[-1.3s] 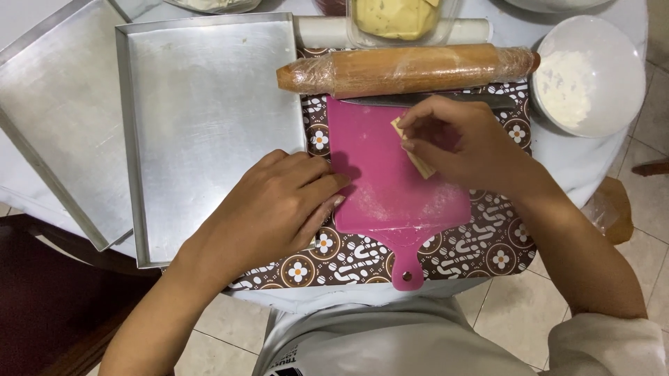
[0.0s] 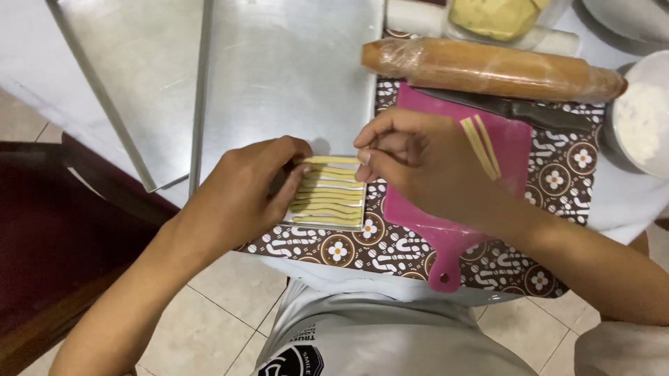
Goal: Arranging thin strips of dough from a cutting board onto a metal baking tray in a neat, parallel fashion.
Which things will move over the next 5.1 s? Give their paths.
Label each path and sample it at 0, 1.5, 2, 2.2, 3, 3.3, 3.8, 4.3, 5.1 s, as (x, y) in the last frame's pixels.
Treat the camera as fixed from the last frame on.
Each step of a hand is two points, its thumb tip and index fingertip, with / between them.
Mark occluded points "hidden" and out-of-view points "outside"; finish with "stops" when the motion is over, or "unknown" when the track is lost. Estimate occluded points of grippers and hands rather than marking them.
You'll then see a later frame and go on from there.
thin yellow dough strip: (477, 149) (477, 149) (482, 150) (477, 128) (475, 127) (491, 156) (513, 165) (556, 197) (339, 159)
left hand: (302, 169)/(304, 164) (384, 179)/(410, 160) (417, 186)/(431, 175) (417, 182)/(429, 171) (413, 180)/(424, 173) (413, 180)/(427, 169) (423, 188)/(434, 175) (502, 252)/(513, 169) (308, 161)/(313, 155)
right hand: (361, 159)/(357, 153) (485, 132)/(482, 120) (491, 131)/(467, 120) (476, 127)/(471, 122) (473, 121)/(473, 127) (484, 118)/(484, 131) (518, 168)/(516, 157) (553, 176)/(529, 188) (369, 163)/(362, 160)

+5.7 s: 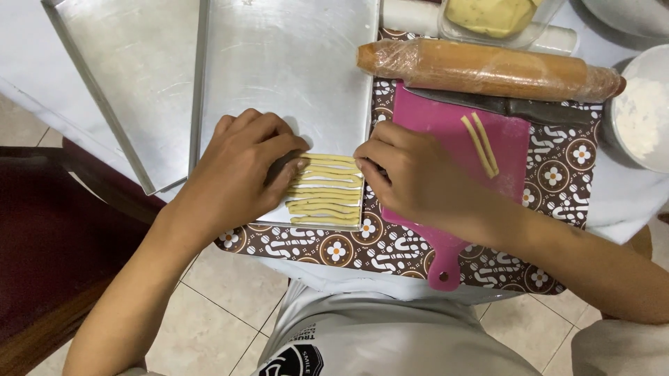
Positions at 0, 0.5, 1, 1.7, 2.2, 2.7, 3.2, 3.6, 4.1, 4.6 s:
thin yellow dough strip: (478, 147) (478, 147) (473, 126) (470, 124) (491, 124) (538, 169) (365, 150) (328, 146) (349, 151) (349, 151)
left hand: (303, 162)/(308, 148) (346, 170)/(350, 153) (399, 185)/(404, 173) (402, 181)/(410, 170) (406, 183)/(408, 177) (453, 224)/(457, 159) (334, 164)/(330, 153) (302, 153)/(312, 147) (287, 150)/(305, 133) (333, 163)/(360, 147)
right hand: (361, 159)/(359, 162) (475, 130)/(474, 117) (477, 128)/(473, 123) (470, 123)/(477, 126) (484, 126)/(479, 120) (509, 164)/(513, 161) (366, 141)/(373, 137) (350, 150)/(355, 151) (365, 151)/(359, 144) (474, 143)/(488, 136)

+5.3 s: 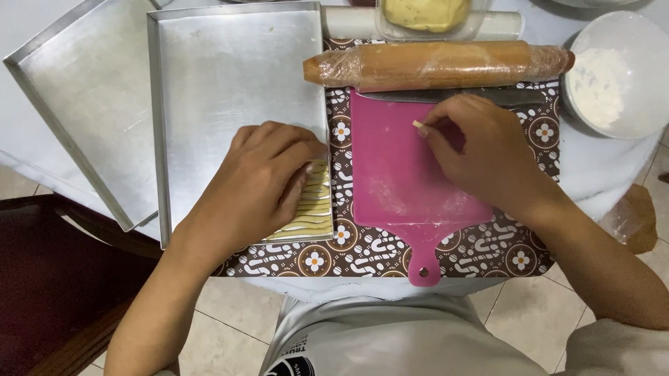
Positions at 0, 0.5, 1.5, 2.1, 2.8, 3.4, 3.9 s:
rectangular metal baking tray: (243, 123) (243, 123) (243, 123) (243, 123) (238, 124) (234, 110) (233, 97)
thin yellow dough strip: (420, 126) (304, 160) (280, 159) (282, 160) (283, 147) stops
left hand: (302, 175)/(326, 156) (321, 194)/(321, 181) (249, 166)/(261, 157) (191, 151)/(181, 123) (151, 129)/(149, 116) (145, 106)/(144, 94) (155, 83)/(134, 62)
right hand: (425, 130)/(432, 132) (304, 161)/(283, 136) (317, 141)/(309, 144) (344, 151)/(310, 146) (334, 161)/(316, 156) (338, 158)/(323, 146) (408, 91)/(409, 68)

